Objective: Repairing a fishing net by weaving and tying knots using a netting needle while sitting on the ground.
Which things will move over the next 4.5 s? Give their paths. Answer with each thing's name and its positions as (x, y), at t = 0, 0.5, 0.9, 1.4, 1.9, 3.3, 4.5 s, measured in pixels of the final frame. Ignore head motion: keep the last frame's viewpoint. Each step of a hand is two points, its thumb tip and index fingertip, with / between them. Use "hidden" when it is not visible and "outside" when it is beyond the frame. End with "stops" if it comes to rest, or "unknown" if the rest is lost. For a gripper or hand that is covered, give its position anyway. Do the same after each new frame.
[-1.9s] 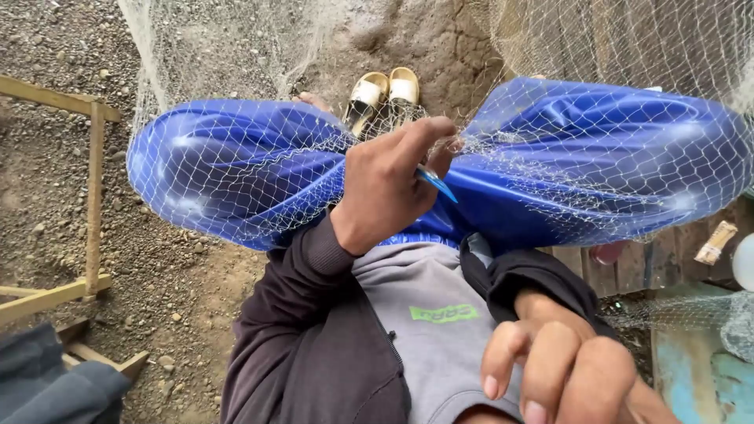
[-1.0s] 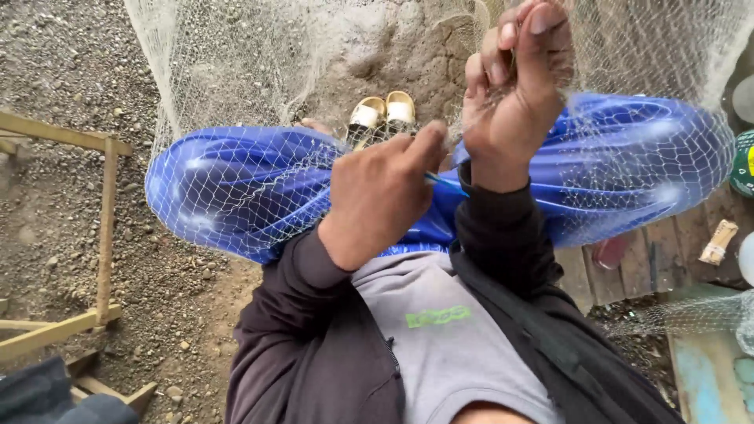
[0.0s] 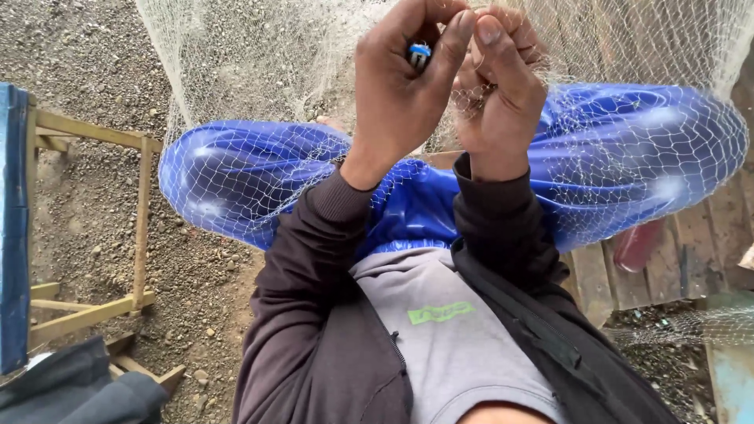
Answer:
blue netting needle: (419, 55) (349, 117) (329, 159) (326, 253) (409, 281) (412, 268) (403, 268)
left hand: (472, 25)/(471, 19) (398, 100)/(406, 96) (369, 152)/(380, 155) (371, 217)/(379, 221) (433, 231)/(440, 218) (416, 227)/(417, 231) (403, 233)/(409, 232)
right hand: (493, 33)/(481, 30) (558, 79)/(557, 63) (595, 21)/(592, 16) (529, 55)/(517, 59) (520, 41)/(500, 47) (475, 62)/(466, 68) (468, 59)/(468, 67)

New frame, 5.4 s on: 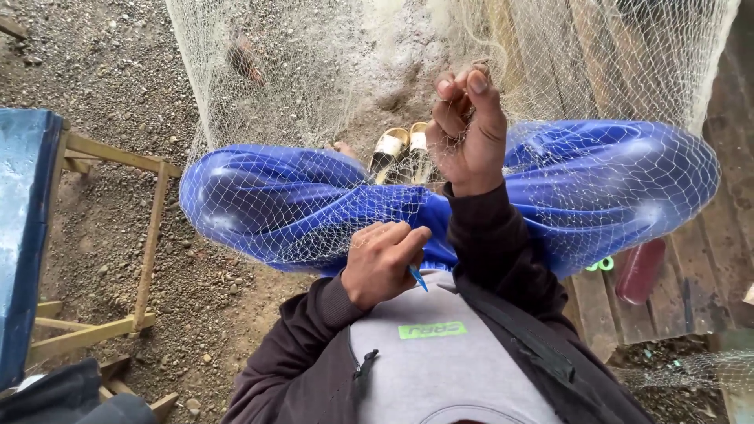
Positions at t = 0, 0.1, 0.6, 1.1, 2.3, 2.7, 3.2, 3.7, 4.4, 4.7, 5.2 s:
blue netting needle: (415, 272) (414, 271) (412, 270) (411, 271) (406, 271) (405, 269) (405, 267) (405, 269) (334, 292) (356, 121) (396, 141)
left hand: (417, 246)/(424, 233) (416, 245)/(425, 233) (412, 244)/(422, 233) (413, 242)/(424, 231) (406, 244)/(417, 234) (405, 245)/(417, 235) (406, 243)/(416, 233) (406, 243)/(416, 233) (368, 295)/(347, 239) (380, 115)/(363, 59) (392, 142)/(393, 154)
right hand: (476, 86)/(469, 89) (475, 86)/(468, 89) (469, 88)/(463, 93) (492, 71)/(466, 79) (478, 81)/(463, 88) (470, 92)/(461, 101) (463, 94)/(455, 101) (468, 89)/(462, 99) (477, 85)/(464, 87) (470, 93)/(465, 91) (494, 89)/(489, 87)

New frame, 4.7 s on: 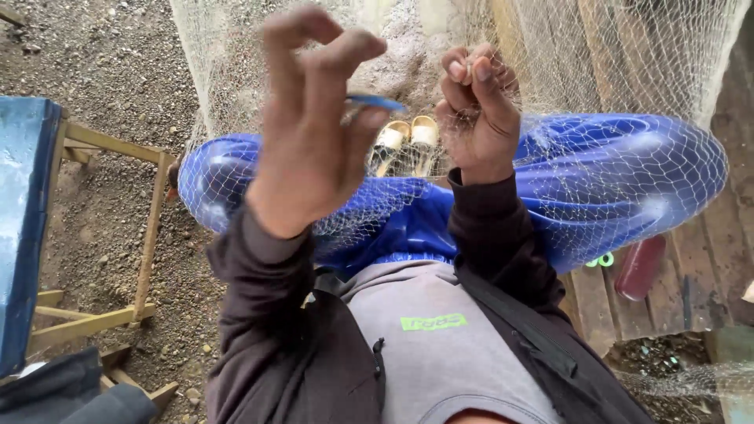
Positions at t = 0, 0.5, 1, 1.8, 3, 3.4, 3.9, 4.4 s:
blue netting needle: (363, 101) (402, 127) (319, 221) (441, 33) (449, 71) (465, 83) (455, 75) (461, 101)
left hand: (388, 95)/(371, 36) (398, 127)/(399, 139) (321, 222)/(333, 219) (428, 39)/(436, 15) (437, 89)/(430, 76) (452, 155)/(446, 91) (489, 94)/(476, 92) (464, 105)/(479, 76)
right hand: (481, 76)/(476, 74) (506, 71)/(500, 70) (516, 68)/(508, 69) (485, 67)/(480, 67) (479, 95)/(455, 79) (472, 100)/(448, 84) (465, 91)/(457, 66) (478, 80)/(462, 55)

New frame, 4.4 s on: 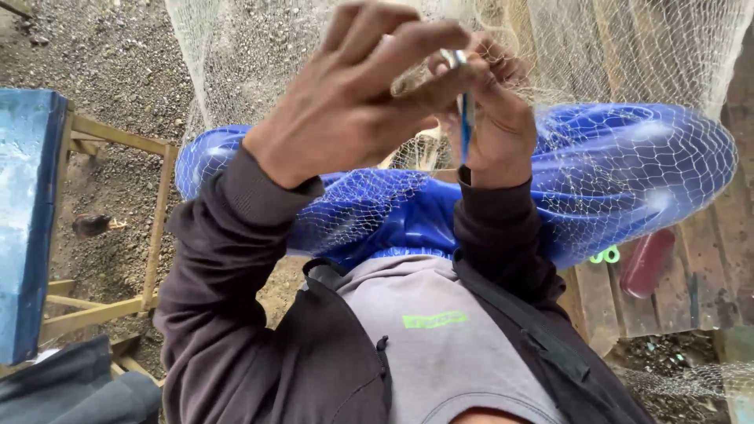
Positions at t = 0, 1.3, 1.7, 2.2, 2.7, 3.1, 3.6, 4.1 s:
blue netting needle: (462, 94) (450, 91) (409, 178) (387, 230) (397, 257) (393, 245) (399, 236) hidden
white mesh fishing net: (488, 106) (480, 106) (476, 103) (471, 106) (463, 112) (462, 115) (456, 122) (462, 118)
left hand: (465, 98)/(481, 68) (447, 84)/(444, 68) (474, 181)/(476, 171) (385, 234)/(372, 175) (392, 227)/(404, 204) (393, 217)/(400, 195) (385, 219)/(403, 191) (383, 216)/(402, 190)
right hand: (479, 72)/(464, 46) (481, 54)/(471, 68) (475, 56)/(463, 65) (472, 63)/(463, 69) (467, 79)/(463, 82) (464, 86)/(461, 88) (456, 96)/(454, 102) (469, 87)/(465, 81)

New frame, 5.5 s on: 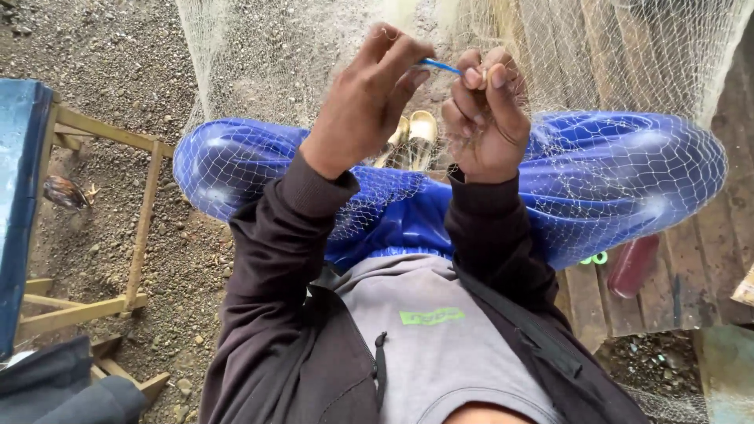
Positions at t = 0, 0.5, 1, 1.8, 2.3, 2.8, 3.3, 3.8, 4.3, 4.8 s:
blue netting needle: (426, 62) (441, 46) (473, 65) (427, 178) (430, 84) (424, 183) (358, 299) (368, 264) hidden hidden
white mesh fishing net: (481, 113) (478, 110) (471, 115) (484, 106) (481, 111) (478, 110) (479, 111) (470, 115) stops
left hand: (421, 71)/(429, 54) (440, 47)/(456, 13) (428, 102)/(436, 83) (434, 163)/(432, 176) (416, 81)/(421, 83) (447, 207)/(446, 147) (362, 271)/(400, 256) (380, 246)/(381, 207) (383, 231)/(403, 205) (370, 234)/(393, 199)
right hand: (497, 81)/(494, 82) (492, 80)/(487, 78) (480, 83)/(469, 70) (481, 70)/(477, 74) (481, 79)/(477, 81) (482, 80)/(476, 79) (478, 74)/(478, 66) (476, 78)/(474, 83) (468, 96)/(466, 102) (472, 95)/(470, 93)

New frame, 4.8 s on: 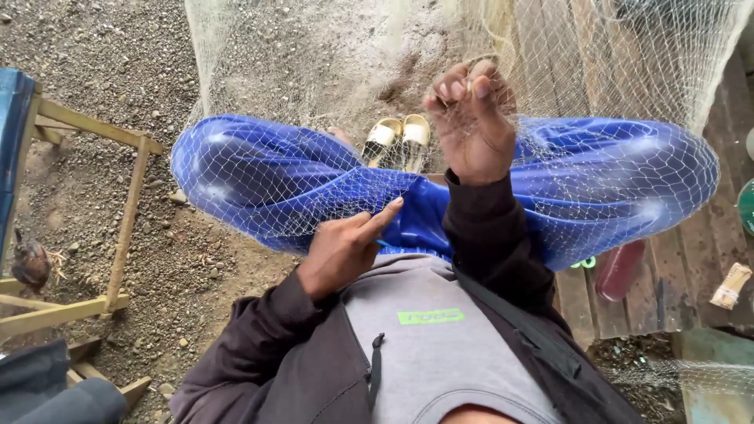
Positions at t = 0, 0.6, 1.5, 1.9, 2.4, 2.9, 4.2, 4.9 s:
blue netting needle: hidden (408, 143) (472, 71) (486, 70) (513, 83) (471, 64) hidden (477, 91)
white mesh fishing net: (474, 115) (481, 114) (482, 113) (487, 112) (494, 119) (497, 108) (489, 102) (489, 112)
left hand: (371, 232)/(395, 197) (411, 130)/(394, 130) (471, 35)/(436, 44) (485, 67)/(442, 82) (514, 134)/(474, 94) (504, 147)/(514, 139) (434, 3)/outside (471, 89)/(475, 72)
right hand: (480, 93)/(478, 91) (501, 81)/(497, 83) (487, 83)/(471, 73) (495, 92)/(483, 87) (468, 99)/(471, 87) (482, 81)/(480, 73) (493, 46)/(478, 41) (497, 64)/(495, 67)

